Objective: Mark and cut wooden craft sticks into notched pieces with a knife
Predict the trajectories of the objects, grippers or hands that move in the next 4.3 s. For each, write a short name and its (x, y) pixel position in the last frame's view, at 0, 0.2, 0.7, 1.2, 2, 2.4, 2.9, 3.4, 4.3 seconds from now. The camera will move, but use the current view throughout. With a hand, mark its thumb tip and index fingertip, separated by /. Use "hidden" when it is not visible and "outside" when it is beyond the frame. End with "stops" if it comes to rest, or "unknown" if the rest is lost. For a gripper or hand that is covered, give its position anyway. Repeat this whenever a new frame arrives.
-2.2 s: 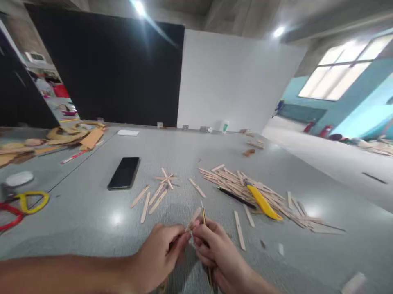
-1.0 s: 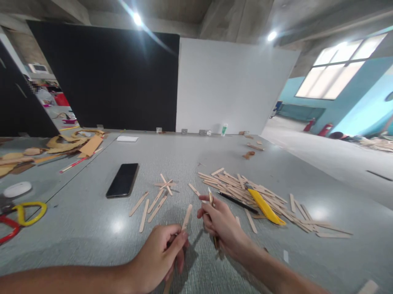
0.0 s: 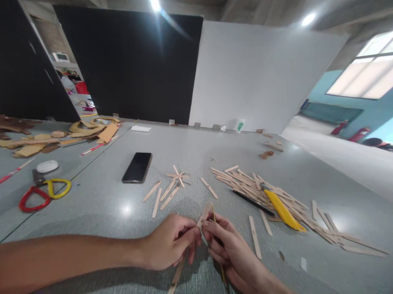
slim black and gold craft knife: (219, 246) (219, 247) (226, 241) (223, 247) (222, 246) (220, 248) (221, 234) (216, 243) (219, 245)
left hand: (205, 228)/(200, 248) (204, 232)/(204, 251) (203, 227)/(201, 249) (204, 229)/(198, 250) (204, 230)/(198, 251) (205, 236)/(198, 256) (201, 227)/(196, 247) (201, 236)/(189, 253) (203, 233)/(188, 253)
right hand: (202, 220)/(203, 225) (203, 224)/(207, 229) (208, 217)/(208, 221) (203, 219)/(204, 227) (202, 220)/(204, 232) (203, 223)/(205, 233) (231, 247)/(210, 218) (236, 265)/(208, 231) (238, 269)/(212, 233)

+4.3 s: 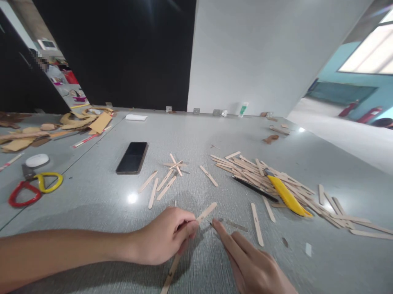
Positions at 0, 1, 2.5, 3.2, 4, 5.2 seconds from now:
notched wooden craft stick: (204, 215) (209, 217) (206, 214) (191, 192) (204, 200) (208, 208)
slim black and gold craft knife: (219, 233) (224, 227) (232, 216) (256, 212) (275, 208) (275, 208)
left hand: (202, 223)/(186, 242) (205, 227)/(193, 247) (203, 223)/(193, 244) (194, 201)/(194, 210) (198, 205)/(200, 223) (199, 213)/(200, 234)
right hand: (239, 256)/(212, 221) (206, 216)/(206, 231) (217, 200)/(216, 219) unknown

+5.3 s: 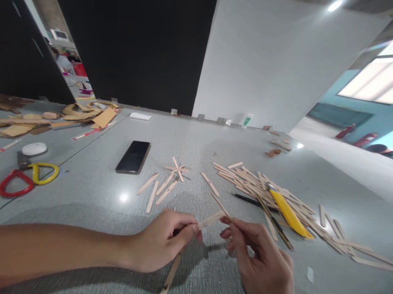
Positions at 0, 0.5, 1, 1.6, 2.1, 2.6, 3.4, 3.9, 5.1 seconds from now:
notched wooden craft stick: (209, 220) (209, 220) (201, 219) (208, 219) (209, 226) (209, 225) (210, 225) (209, 228) (207, 225)
plain wooden craft stick: (222, 207) (223, 208) (219, 211) (228, 207) (224, 210) (222, 205) (205, 222) stops
left hand: (201, 225)/(200, 246) (203, 225)/(199, 239) (199, 223)/(193, 227) (204, 226)/(202, 236) (206, 234)/(198, 248) (205, 231)/(200, 246) (207, 233)/(204, 249) (210, 244)/(211, 266) (207, 238)/(203, 260)
right hand: (233, 227)/(228, 222) (231, 232)/(227, 225) (231, 228)/(227, 227) (237, 220)/(233, 224) (234, 228)/(231, 224) (232, 228)/(227, 226) (217, 247)/(212, 247) (220, 249)/(209, 243) (219, 240)/(214, 239)

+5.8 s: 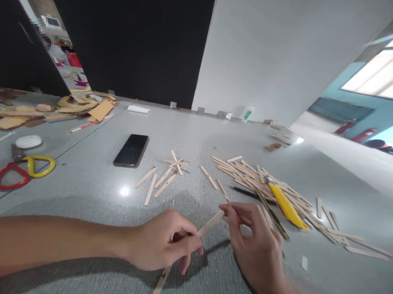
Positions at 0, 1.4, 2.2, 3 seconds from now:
notched wooden craft stick: (209, 225) (206, 218) (206, 220) (221, 242)
plain wooden craft stick: (225, 194) (201, 217) (214, 205) (229, 208)
left hand: (204, 241)/(197, 263) (202, 228)/(199, 248) (203, 235)/(201, 253) (202, 255)/(196, 246)
right hand: (230, 210)/(228, 212) (214, 236)/(207, 229) (222, 223)/(220, 222) (229, 225)/(223, 247)

